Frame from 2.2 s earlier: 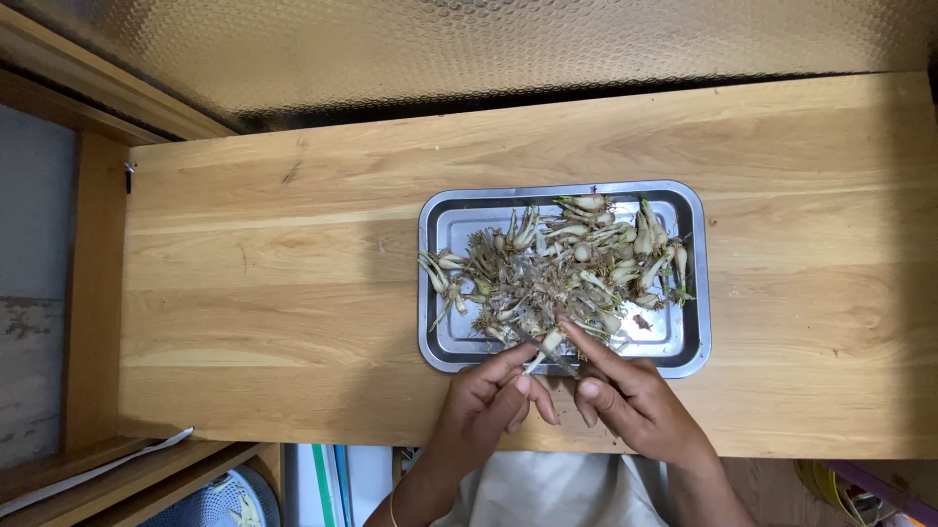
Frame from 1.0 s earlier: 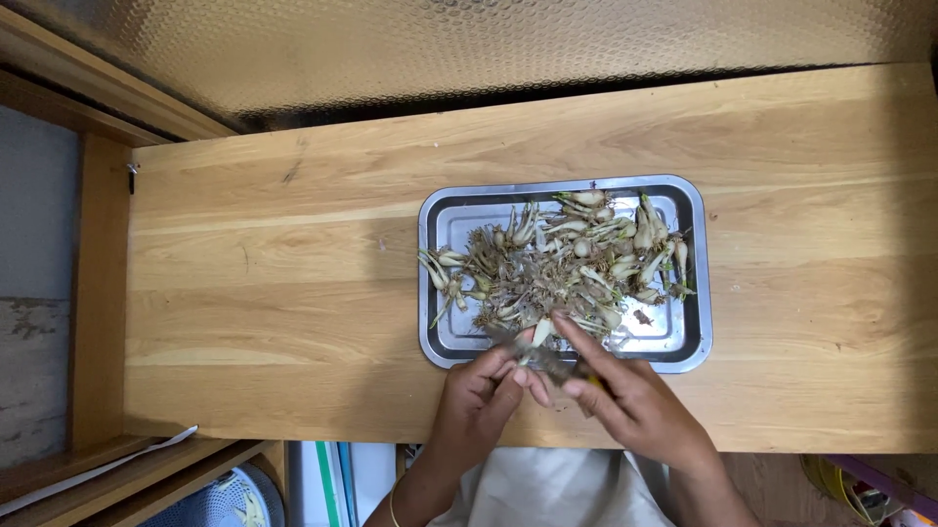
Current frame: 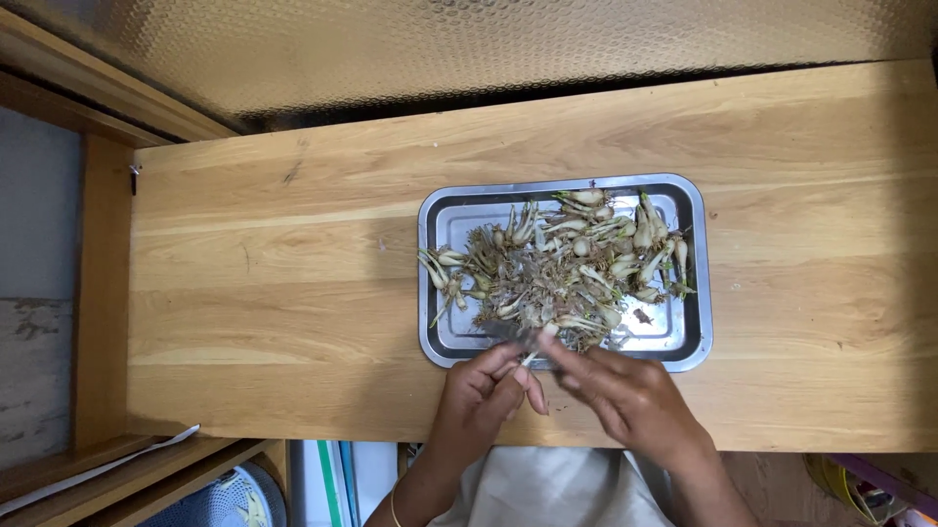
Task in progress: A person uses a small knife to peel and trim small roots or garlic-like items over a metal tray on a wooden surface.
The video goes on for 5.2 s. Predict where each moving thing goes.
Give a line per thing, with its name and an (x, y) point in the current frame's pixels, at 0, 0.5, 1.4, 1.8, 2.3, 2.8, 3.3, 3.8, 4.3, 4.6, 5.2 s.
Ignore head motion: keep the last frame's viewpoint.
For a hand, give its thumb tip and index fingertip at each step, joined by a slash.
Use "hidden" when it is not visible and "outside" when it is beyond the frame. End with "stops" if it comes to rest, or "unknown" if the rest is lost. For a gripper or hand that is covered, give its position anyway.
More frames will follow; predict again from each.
small knife with yellow handle: (563, 359) (592, 349) (563, 378) (575, 357) (561, 371) (565, 368) (565, 362) (562, 371) (573, 355) (611, 329) (572, 370)
small white bulb with pale stem: (539, 344) (543, 340) (539, 337) (540, 336) (544, 333) (541, 333) (549, 338) (549, 339) (547, 347) (568, 345) (547, 339)
left hand: (526, 373)/(547, 334) (515, 369)/(538, 334) (524, 376)/(538, 412) (520, 376)/(540, 335) (528, 381)/(549, 337) (527, 379)/(555, 369) (526, 378)/(548, 340) (527, 378)/(555, 340) (524, 385)/(540, 338) (534, 383)/(557, 338) (522, 371)/(546, 391)
right hand: (567, 382)/(552, 340) (600, 376)/(577, 312) (568, 394)/(557, 317) (580, 378)/(594, 292) (566, 392)/(551, 347) (576, 386)/(560, 343) (582, 382)/(572, 339) (574, 392)/(561, 350) (585, 381)/(569, 338) (613, 346)/(603, 304) (584, 388)/(570, 323)

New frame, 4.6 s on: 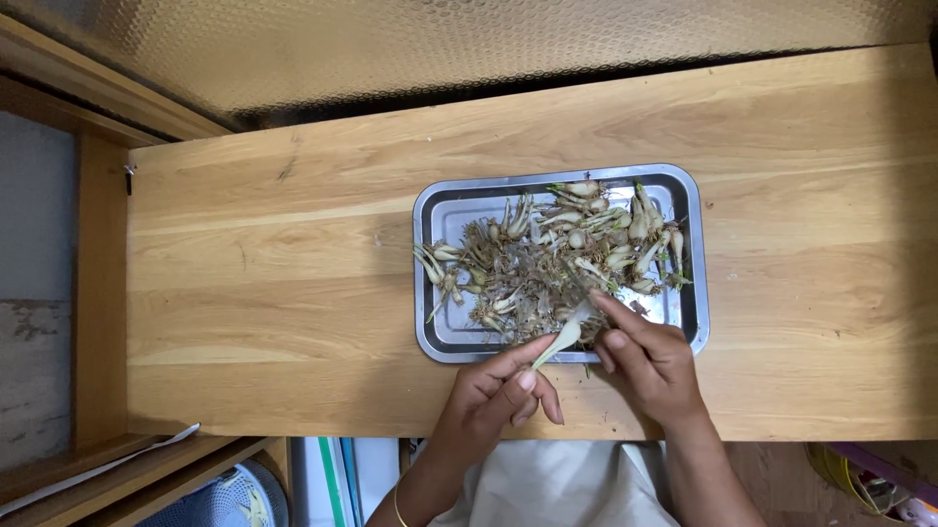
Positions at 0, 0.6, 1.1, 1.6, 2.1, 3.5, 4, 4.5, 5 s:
small knife with yellow handle: (608, 322) (569, 363) (575, 364) (563, 377) (585, 355) (570, 373) (569, 365) (567, 381) (560, 384)
small white bulb with pale stem: (564, 338) (543, 333) (538, 344) (544, 351) (544, 349) (535, 344) (532, 362) stops
left hand: (531, 377)/(554, 331) (519, 365)/(543, 384) (530, 366)/(535, 383) (531, 371)/(552, 338) (534, 365)/(553, 332) (517, 373)/(557, 345) (524, 362)/(539, 388) (535, 378)/(544, 351) (542, 382)/(548, 390)
right hand: (610, 339)/(600, 297) (581, 381)/(567, 317) (594, 382)/(569, 343) (572, 397)/(561, 326) (594, 364)/(568, 326) (574, 385)/(555, 319) (584, 379)/(556, 337) (576, 398)/(551, 343) (568, 396)/(550, 350)

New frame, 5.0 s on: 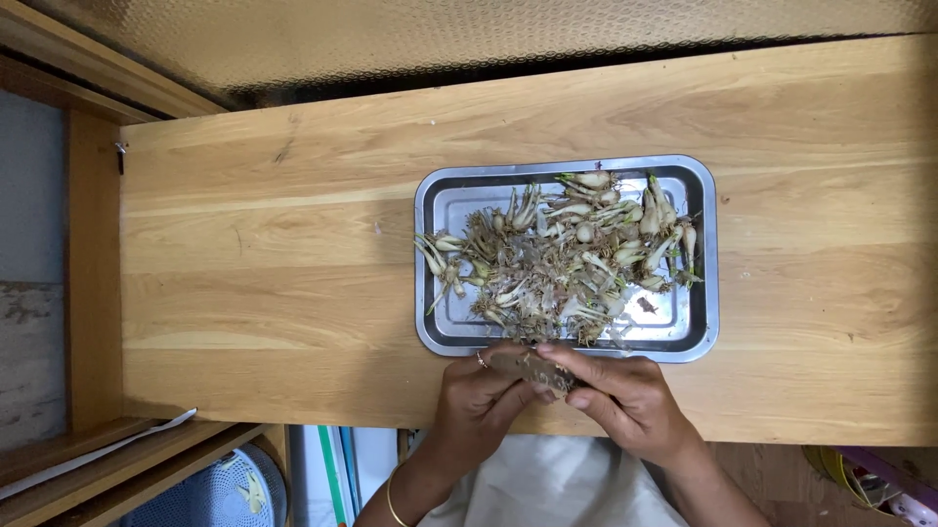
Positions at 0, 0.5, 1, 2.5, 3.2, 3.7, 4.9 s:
small knife with yellow handle: (564, 382) (578, 372) (583, 381) (586, 365) (590, 366) (575, 365) (575, 357)
small white bulb with pale stem: (539, 359) (546, 354) (549, 365) (550, 349) (553, 354) (547, 353) (543, 325)
left hand: (546, 382)/(552, 390) (549, 369)/(548, 381) (546, 377)/(549, 345) (551, 370)/(545, 342) (540, 362)/(558, 348) (541, 359)/(546, 366) (534, 350)/(541, 303)
right hand: (572, 395)/(554, 347) (588, 387)/(557, 328) (592, 381)/(557, 342) (590, 366)/(567, 326) (603, 369)/(566, 331) (583, 379)/(558, 330) (579, 371)/(568, 310)

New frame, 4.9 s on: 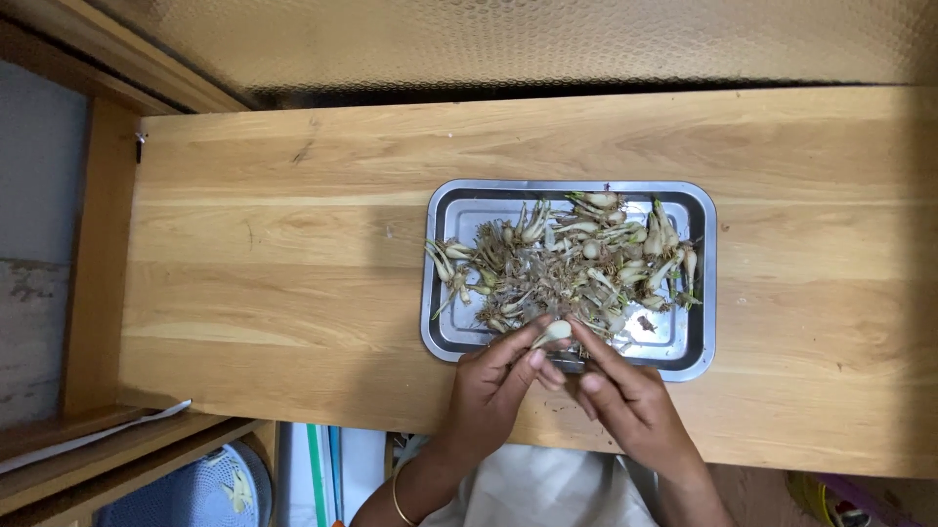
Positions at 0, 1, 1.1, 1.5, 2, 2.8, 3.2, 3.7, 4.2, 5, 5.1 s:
small knife with yellow handle: (580, 367) (567, 383) (585, 377) (582, 375) (619, 347) (575, 377) (636, 359) (639, 342) (607, 355) (590, 376) (609, 392)
small white bulb with pale stem: (553, 334) (562, 342) (562, 345) (558, 343) (553, 342) (522, 343) (526, 335) (546, 342) (540, 347) (531, 358) (510, 376)
left hand: (543, 357)/(551, 313) (543, 369)/(554, 344) (549, 369)/(560, 345) (548, 369)/(558, 347) (544, 364)/(550, 341) (521, 347)/(514, 337) (522, 335)/(528, 330) (531, 354)/(547, 334) (533, 360)/(548, 339) (530, 369)/(537, 346) (503, 385)/(508, 361)
right hand: (584, 381)/(576, 321) (574, 396)/(574, 317) (596, 388)/(582, 329) (590, 389)/(579, 323) (631, 365)/(614, 313) (574, 390)/(550, 333) (647, 355)/(607, 316) (650, 354)/(640, 302) (615, 366)/(594, 316) (598, 392)/(580, 341) (605, 415)/(601, 376)

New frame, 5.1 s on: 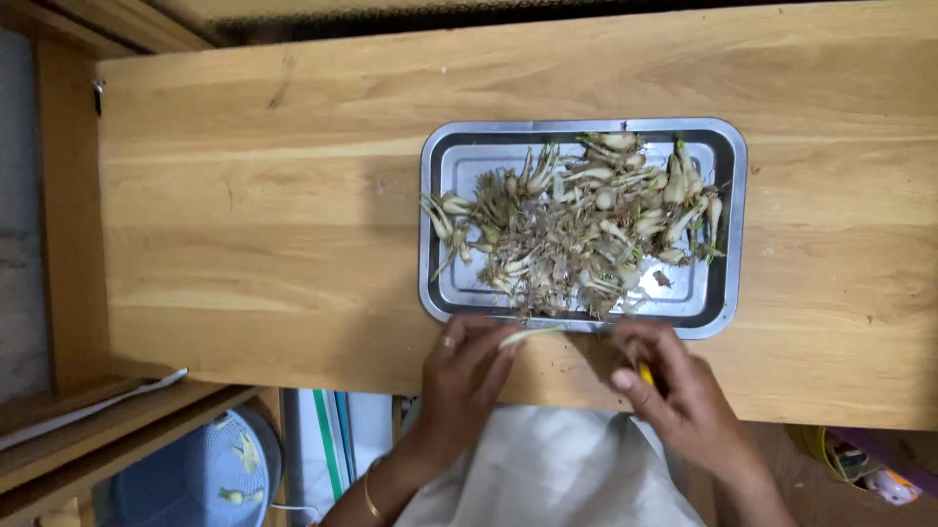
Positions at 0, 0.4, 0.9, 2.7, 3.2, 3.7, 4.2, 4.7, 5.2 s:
small knife with yellow handle: (623, 351) (563, 393) (559, 392) (636, 310) (686, 233) (670, 230) (608, 279) (603, 274) (592, 289)
small white bulb with pale stem: (517, 338) (514, 361) (515, 362) hidden hidden hidden hidden hidden hidden
left hand: (510, 348)/(515, 323) (509, 375)/(516, 356) (514, 374)/(518, 355) (253, 441)/(232, 449) (539, 275)/(551, 260) (577, 257)/(584, 242) (568, 271)/(573, 262) (555, 279)/(573, 256) (555, 292)/(560, 253)
right hand: (618, 376)/(613, 335) (615, 451)/(556, 379) (593, 434)/(542, 370) (633, 322)/(606, 284) (656, 225)/(650, 242) (655, 231)/(658, 181) (609, 299)/(661, 215) (609, 289)/(601, 231) (591, 304)/(614, 228)

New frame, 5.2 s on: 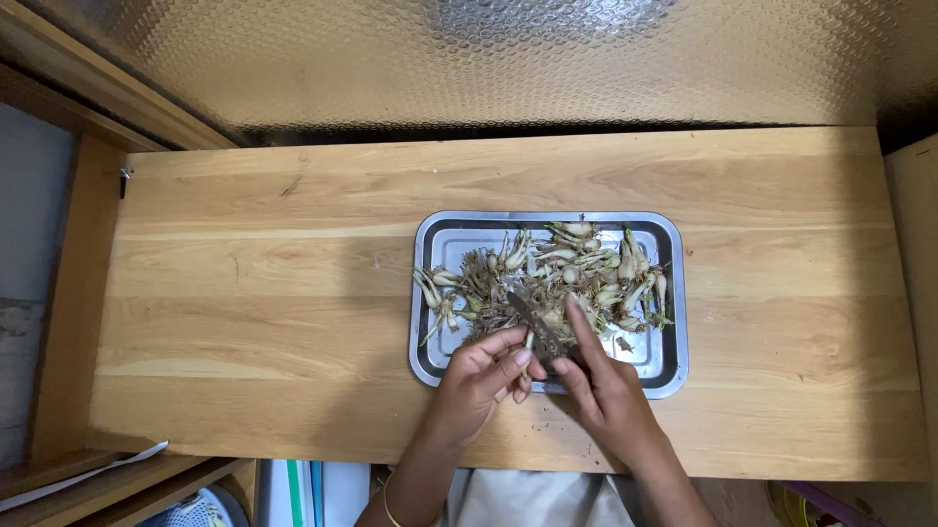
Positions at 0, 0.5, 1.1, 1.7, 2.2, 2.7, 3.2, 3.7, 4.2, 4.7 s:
small knife with yellow handle: (558, 356) (579, 357) (642, 270) (548, 344) (549, 361) (577, 356) (607, 325) (565, 365) (555, 370) (566, 373)
unpeeled bulb with curved stem and roots: (539, 322) (538, 319) (516, 315) (526, 324) (525, 327) (520, 327) (528, 334) (531, 339) (530, 339) (536, 346)
left hand: (526, 358)/(530, 325) (515, 354)/(525, 322) (502, 340)/(502, 311) (504, 353)/(518, 327) (512, 366)/(529, 341) (508, 366)/(515, 322) (512, 377)/(521, 331) (514, 380)/(533, 341) (508, 385)/(528, 353) (521, 391)/(531, 342)
right hand: (558, 369)/(573, 302) (587, 344)/(565, 298) (626, 274)/(654, 284) (546, 357)/(555, 290) (552, 373)/(550, 306) (582, 342)/(555, 297) (611, 318)/(602, 279) (573, 376)/(557, 328) (560, 382)/(572, 307) (573, 383)/(557, 341)

